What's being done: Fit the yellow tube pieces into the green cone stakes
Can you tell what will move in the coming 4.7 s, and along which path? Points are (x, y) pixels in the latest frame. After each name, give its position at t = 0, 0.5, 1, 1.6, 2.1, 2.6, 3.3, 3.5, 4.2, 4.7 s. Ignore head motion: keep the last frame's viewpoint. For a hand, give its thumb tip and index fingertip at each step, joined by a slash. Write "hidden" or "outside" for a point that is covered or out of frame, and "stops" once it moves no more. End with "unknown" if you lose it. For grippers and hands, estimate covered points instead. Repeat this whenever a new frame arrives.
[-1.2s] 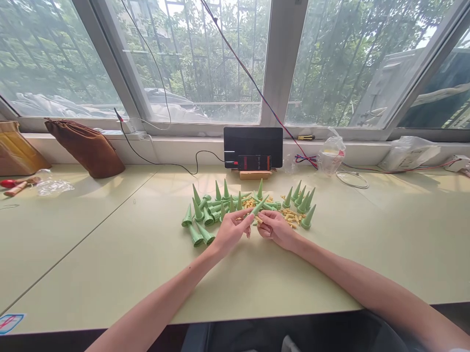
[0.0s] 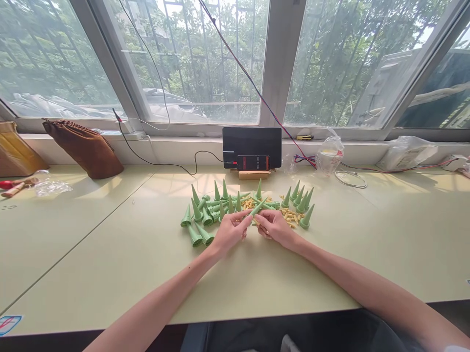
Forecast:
green cone stake: (258, 207) (257, 211) (257, 208) (259, 210) (259, 210) (258, 212) (250, 213) (246, 219) stops
left hand: (255, 217)/(255, 209) (254, 216)/(256, 210) (256, 215)/(257, 208) (257, 217)/(260, 212) (258, 219)/(259, 231) (258, 218)/(259, 228) (253, 220)/(249, 218) (251, 222)/(248, 221) (259, 232)/(265, 236) (254, 228)/(264, 223)
right hand: (255, 216)/(263, 228) (255, 216)/(262, 228) (257, 212)/(265, 225) (253, 221)/(264, 227) (256, 222)/(265, 227) (255, 222)/(264, 227) (263, 210)/(263, 215) (263, 210)/(263, 216) (264, 209)/(266, 216) (263, 209)/(274, 223)

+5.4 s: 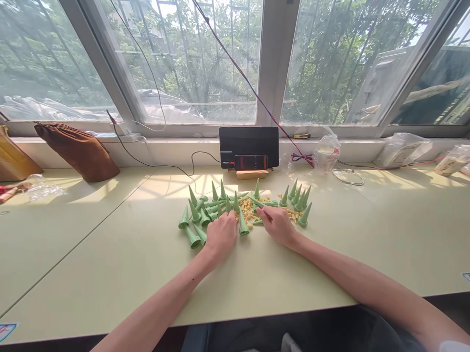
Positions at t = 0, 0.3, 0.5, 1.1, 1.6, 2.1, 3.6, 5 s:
left hand: (234, 221)/(234, 225) (234, 221)/(234, 227) (234, 221)/(234, 228) (245, 218)/(245, 224) (248, 219)/(248, 226) (249, 220)/(250, 225) (247, 217)/(246, 223) (253, 228)/(255, 222)
right hand: (259, 210)/(270, 223) (259, 211)/(270, 223) (259, 211)/(270, 223) (256, 215)/(252, 211) (256, 218)/(249, 218) (257, 215)/(251, 217) stops

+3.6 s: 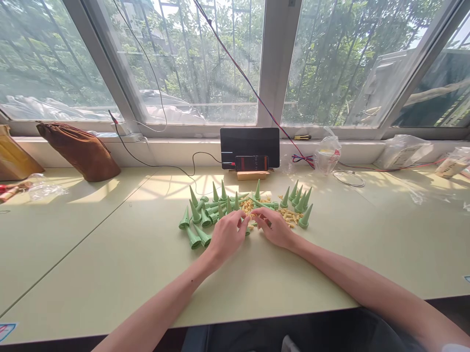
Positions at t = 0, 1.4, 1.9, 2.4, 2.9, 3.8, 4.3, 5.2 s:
green cone stake: (246, 230) (246, 220) (243, 213) (241, 208) (242, 209) (246, 211) stops
left hand: (248, 218)/(247, 224) (253, 229)/(255, 222) (249, 221)/(250, 212) (245, 217)/(248, 209) (246, 218)/(250, 209) (250, 222)/(256, 211) stops

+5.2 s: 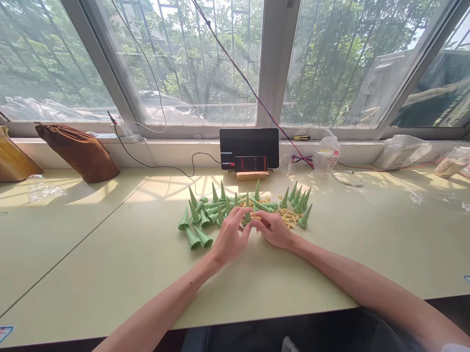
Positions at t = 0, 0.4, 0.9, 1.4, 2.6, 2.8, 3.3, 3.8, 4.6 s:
right hand: (254, 221)/(250, 221) (254, 220)/(254, 224) (256, 219)/(267, 229) (254, 219)/(256, 225) (255, 220)/(264, 232) (255, 219)/(267, 232) (254, 221)/(257, 229) stops

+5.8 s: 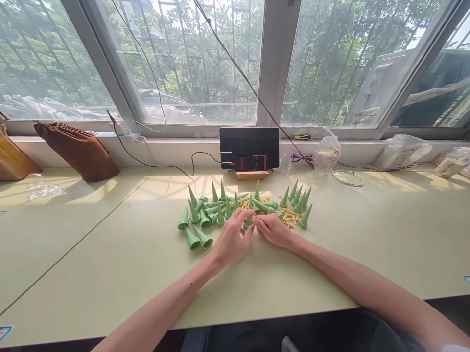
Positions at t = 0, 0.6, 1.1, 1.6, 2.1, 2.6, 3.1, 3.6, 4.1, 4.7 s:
left hand: (253, 226)/(258, 216) (254, 226)/(259, 217) (253, 226)/(259, 218) (253, 225)/(258, 216) (251, 224)/(255, 215) (251, 224)/(254, 215) (251, 223)/(254, 214) (251, 223)/(254, 214) (251, 223)/(254, 215) (254, 222)/(247, 202)

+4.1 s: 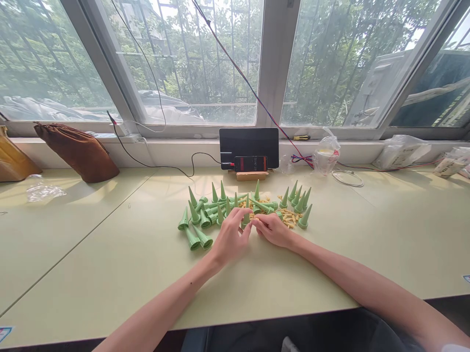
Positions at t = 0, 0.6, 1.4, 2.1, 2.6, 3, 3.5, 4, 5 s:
left hand: (251, 223)/(254, 215) (253, 222)/(247, 202) (256, 222)/(257, 220) (256, 223)/(257, 220) (256, 222)/(257, 221) stops

